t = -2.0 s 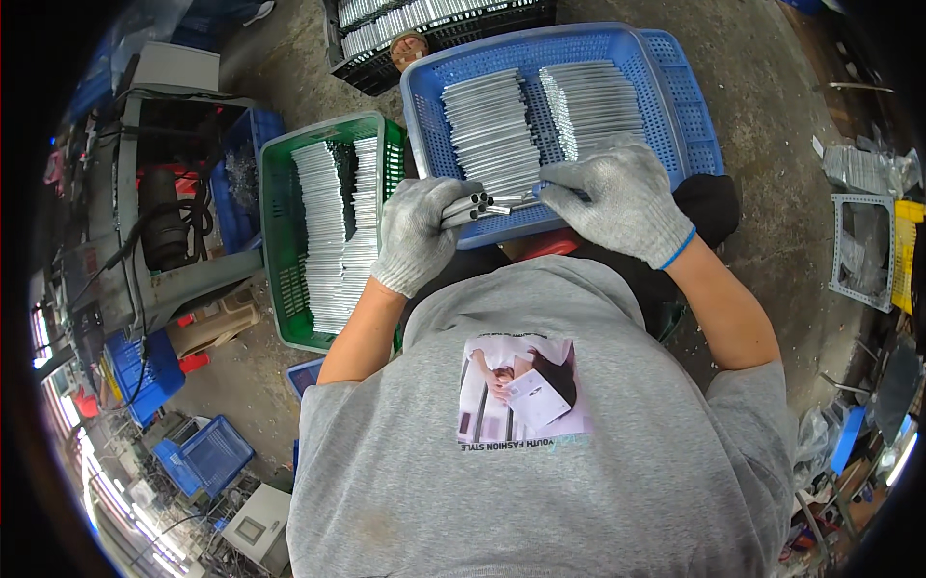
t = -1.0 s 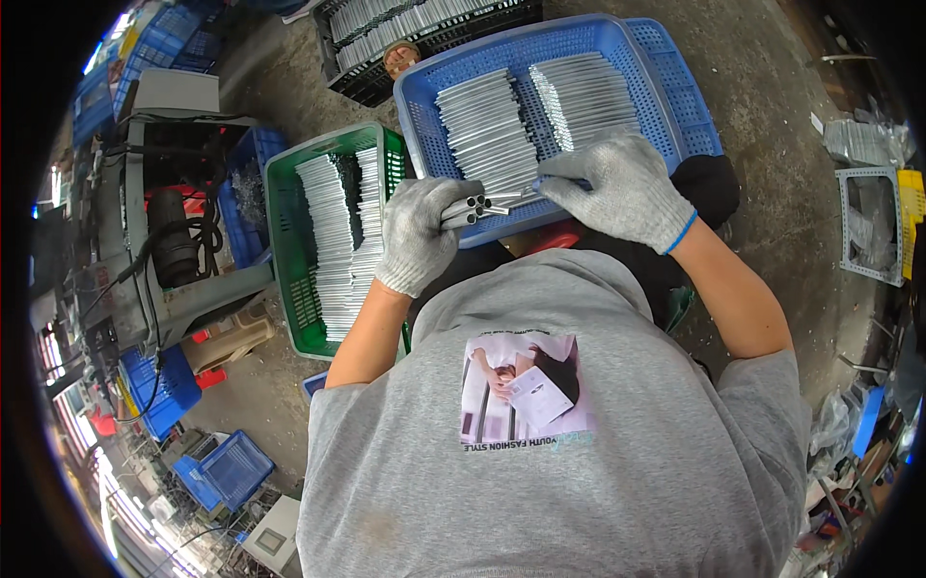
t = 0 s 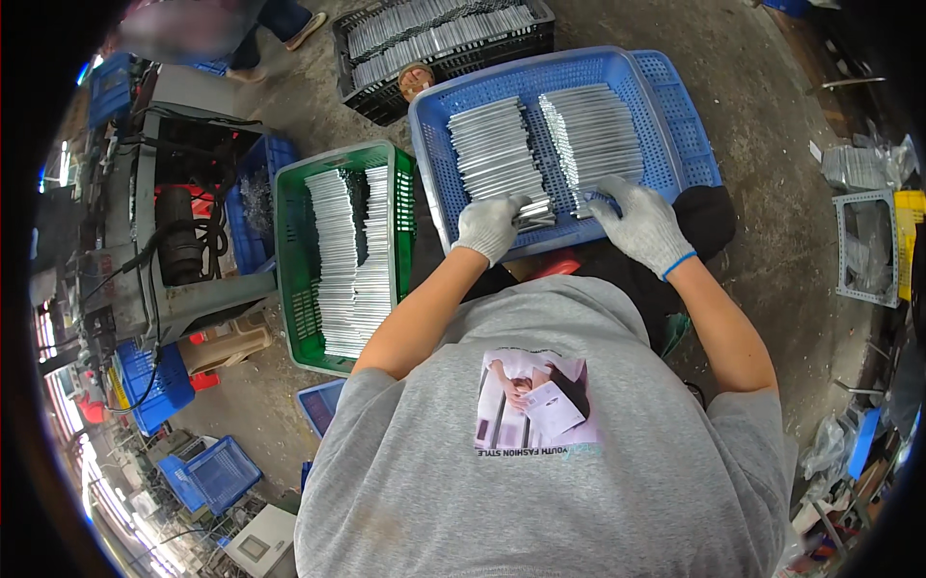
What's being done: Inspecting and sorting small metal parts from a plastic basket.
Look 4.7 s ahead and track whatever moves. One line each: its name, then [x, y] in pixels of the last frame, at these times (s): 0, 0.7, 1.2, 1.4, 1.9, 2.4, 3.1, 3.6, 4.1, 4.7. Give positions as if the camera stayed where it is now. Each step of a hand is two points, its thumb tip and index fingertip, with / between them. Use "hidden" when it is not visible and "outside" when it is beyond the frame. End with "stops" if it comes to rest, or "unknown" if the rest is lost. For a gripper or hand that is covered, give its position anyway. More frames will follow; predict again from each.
bunch of silver metal tubes: [518, 212] [491, 206] [496, 214] [500, 220] [500, 223] [501, 228] [519, 210] [500, 221] [501, 235] [514, 236]
small blue-handled deburring tool: [584, 211] [566, 218] [562, 226] [566, 218] [564, 218] [562, 223] [580, 218] [567, 219] [564, 223] [570, 215]
left hand: [518, 213]/[525, 198] [478, 218]/[496, 210] [496, 215]/[499, 204] [502, 218]/[504, 202] [496, 220]/[503, 207] [509, 223]/[508, 209] [509, 219]/[515, 202] [506, 227]/[508, 214] [505, 228]/[520, 213] [517, 236]/[525, 212]
right hand: [592, 204]/[596, 188] [568, 226]/[576, 217] [567, 234]/[580, 231] [568, 221]/[579, 218] [569, 229]/[577, 223] [566, 233]/[572, 227] [582, 225]/[594, 228] [571, 230]/[578, 223] [569, 235]/[576, 228] [576, 237]/[573, 222]

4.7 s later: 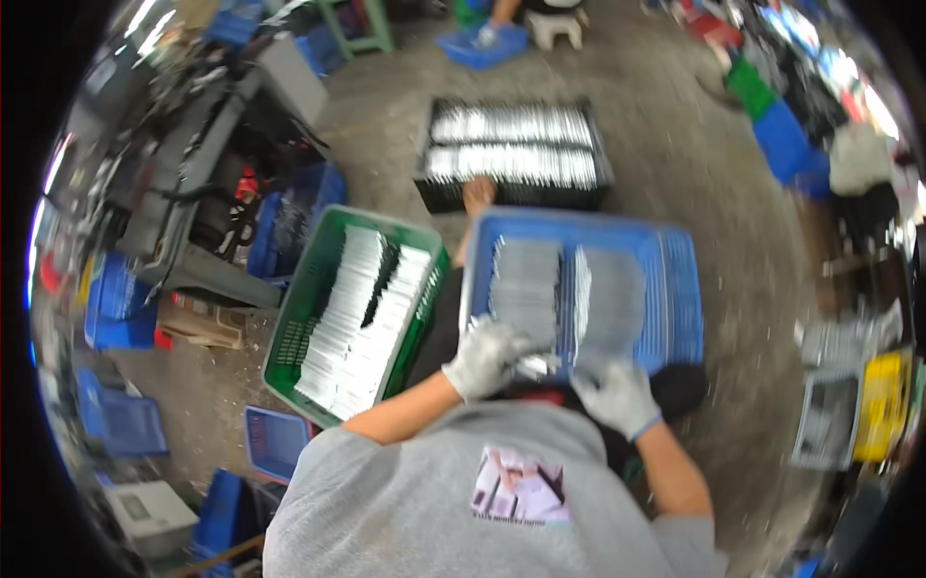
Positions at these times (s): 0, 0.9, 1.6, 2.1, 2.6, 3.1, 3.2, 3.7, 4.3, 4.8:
bunch of silver metal tubes: [527, 361] [538, 350] [545, 346] [536, 332] [516, 337] [521, 345] [521, 347] [521, 354] [519, 353] [532, 343]
small blue-handled deburring tool: [576, 359] [586, 351] [601, 352] [591, 355] [575, 356] [569, 363] [568, 363] [567, 366] [566, 365] [587, 355]
left hand: [528, 362]/[543, 345] [528, 353]/[554, 339] [534, 349]/[552, 337] [541, 336]/[547, 320] [521, 342]/[520, 330] [520, 348]/[533, 336] [520, 347]/[533, 337] [524, 350]/[534, 340] [523, 350]/[535, 340] [519, 344]/[531, 334]
right hand: [576, 377]/[577, 365] [587, 355]/[591, 346] [601, 356]/[607, 350] [588, 359]/[595, 356] [577, 368]/[585, 358] [569, 368]/[577, 370] [569, 369]/[578, 371] [568, 370]/[577, 373] [568, 371]/[574, 375] [586, 361]/[593, 352]

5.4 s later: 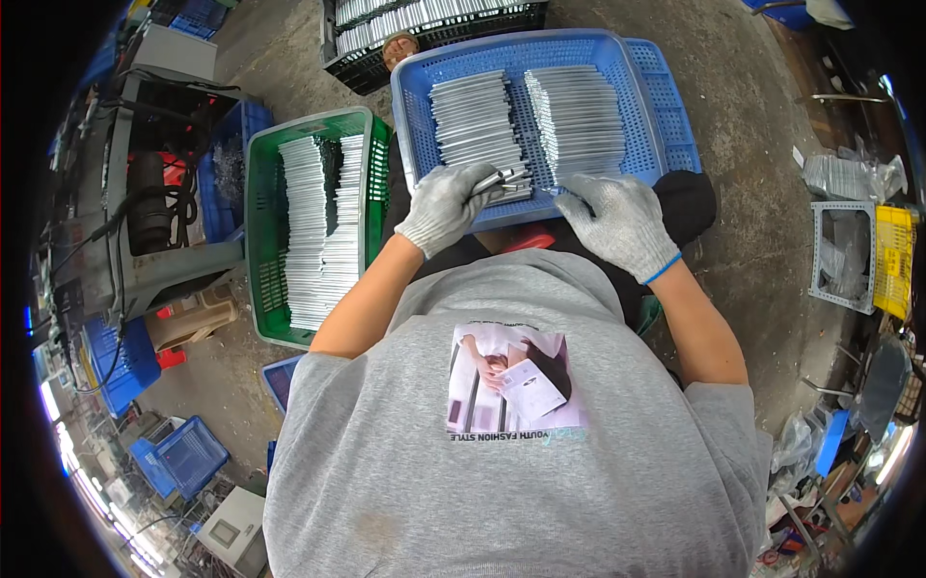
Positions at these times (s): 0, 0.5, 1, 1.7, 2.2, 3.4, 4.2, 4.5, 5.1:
bunch of silver metal tubes: [489, 182] [493, 195] [490, 199] [489, 203] [493, 187] [499, 207] [494, 212] [493, 214] [501, 191]
small blue-handled deburring tool: [557, 191] [547, 192] [549, 190] [547, 195] [557, 182] [544, 207] [551, 197] [547, 202] [559, 190]
left hand: [498, 191]/[490, 181] [501, 200]/[495, 191] [506, 198]/[499, 183] [496, 201]/[503, 185] [493, 191]/[498, 179] [503, 204]/[511, 196] [517, 204]/[508, 187] [517, 207]/[512, 190] [493, 191]/[504, 179]

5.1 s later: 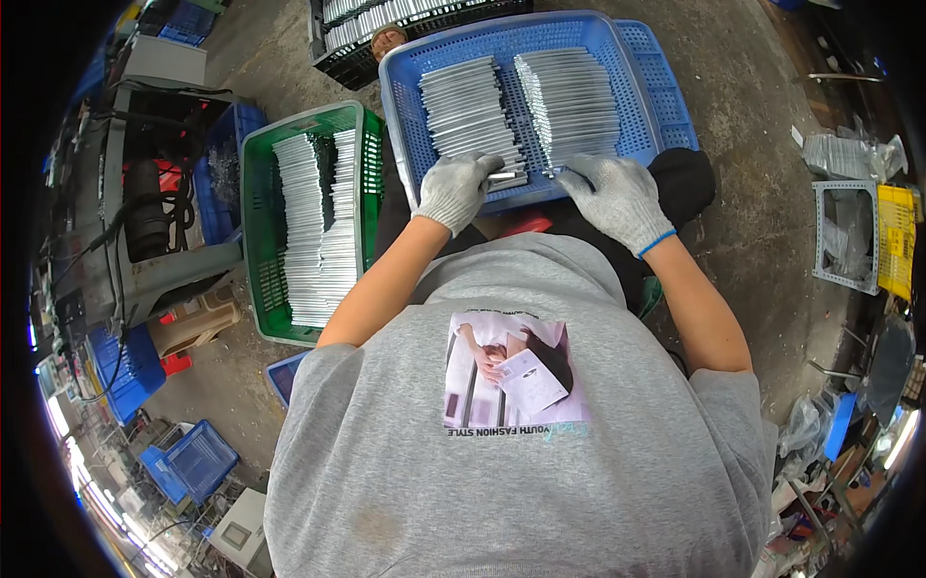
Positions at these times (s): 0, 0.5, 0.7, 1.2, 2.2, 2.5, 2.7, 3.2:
small blue-handled deburring tool: [553, 172] [550, 175] [546, 181] [543, 187] [543, 177] [540, 171] [565, 156] [599, 169]
left hand: [486, 177]/[498, 164] [498, 180]/[496, 170] [500, 184]/[499, 177] [505, 189]/[501, 177] [503, 188]/[500, 171] [500, 180]/[497, 162] stops
right hand: [560, 179]/[567, 170] [553, 182]/[566, 184] [556, 192]/[562, 182] [545, 194]/[564, 198] [541, 184]/[554, 186] [546, 173]/[556, 180] [565, 158]/[575, 163] [602, 174]/[611, 171]

